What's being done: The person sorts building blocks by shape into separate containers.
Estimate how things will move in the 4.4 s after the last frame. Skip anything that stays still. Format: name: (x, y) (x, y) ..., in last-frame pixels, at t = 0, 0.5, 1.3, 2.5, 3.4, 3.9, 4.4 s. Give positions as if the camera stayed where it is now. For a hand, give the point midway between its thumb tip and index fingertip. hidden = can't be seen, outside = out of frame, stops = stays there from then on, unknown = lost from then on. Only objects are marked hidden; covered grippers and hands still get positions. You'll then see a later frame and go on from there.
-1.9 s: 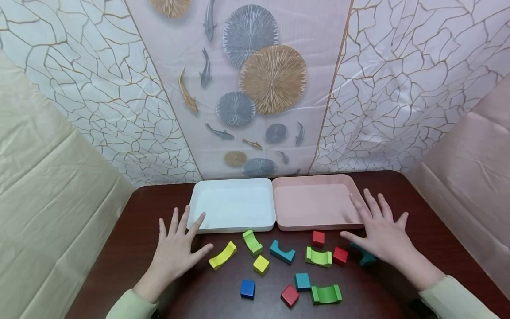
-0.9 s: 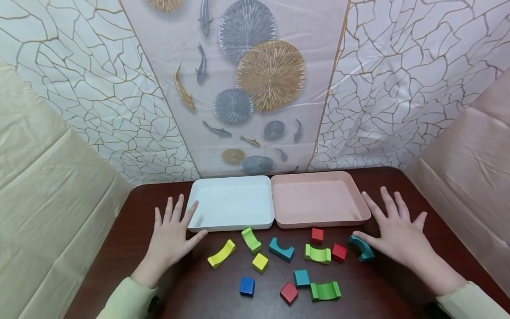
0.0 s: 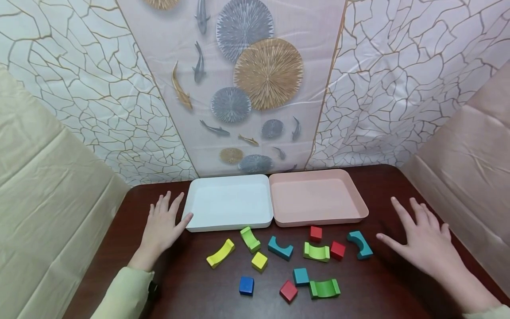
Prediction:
teal arch block: (361, 244) (361, 244) (361, 244) (361, 244) (360, 241) (360, 237) (357, 228)
right hand: (387, 214) (390, 227) (384, 230) (366, 247) (366, 246) (368, 242) (366, 231)

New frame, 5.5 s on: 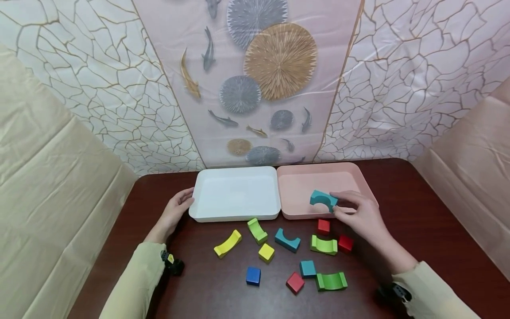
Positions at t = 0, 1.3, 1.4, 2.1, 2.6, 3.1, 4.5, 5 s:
teal arch block: (324, 199) (278, 187) (275, 186) (256, 187) (250, 196) (250, 201) stops
right hand: (335, 200) (291, 186) (287, 185) (268, 186) (261, 193) (261, 198) stops

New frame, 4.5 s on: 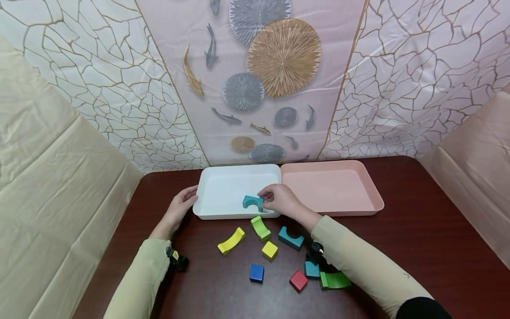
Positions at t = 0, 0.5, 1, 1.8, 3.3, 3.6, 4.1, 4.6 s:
right hand: (264, 201) (265, 197) (269, 194) (283, 198) (325, 217) (330, 222) (336, 228) (336, 235)

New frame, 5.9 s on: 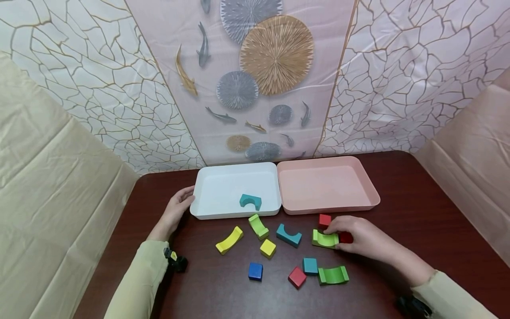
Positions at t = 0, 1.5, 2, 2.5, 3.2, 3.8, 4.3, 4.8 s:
light green arch block: (325, 239) (311, 218) (303, 206) (292, 197) (277, 187) (267, 187) (265, 193) (263, 191)
right hand: (333, 239) (322, 212) (313, 200) (301, 191) (286, 181) (274, 181) (271, 186) (269, 190)

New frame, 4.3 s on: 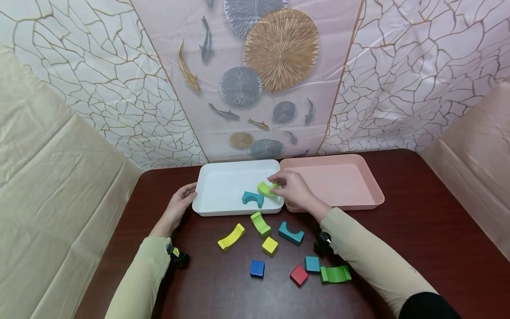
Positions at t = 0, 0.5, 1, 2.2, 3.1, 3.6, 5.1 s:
right hand: (274, 184) (271, 188) (272, 187) (275, 188) (283, 204) (289, 212) (298, 233)

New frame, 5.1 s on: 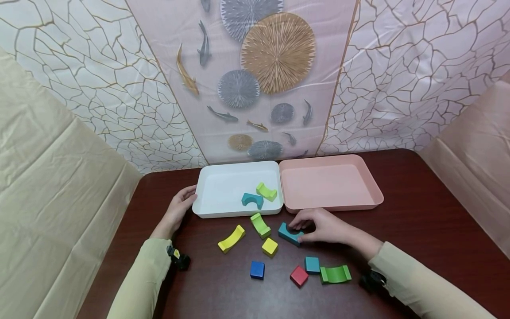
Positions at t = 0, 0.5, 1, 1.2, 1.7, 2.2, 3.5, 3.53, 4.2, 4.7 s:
teal arch block: (290, 236) (291, 236) (290, 235) (289, 234) (287, 233) (286, 231) (274, 217) (273, 216) (260, 200) (252, 192)
right hand: (297, 233) (301, 235) (301, 236) (300, 235) (299, 233) (298, 231) (284, 217) (284, 217) (271, 202) (262, 193)

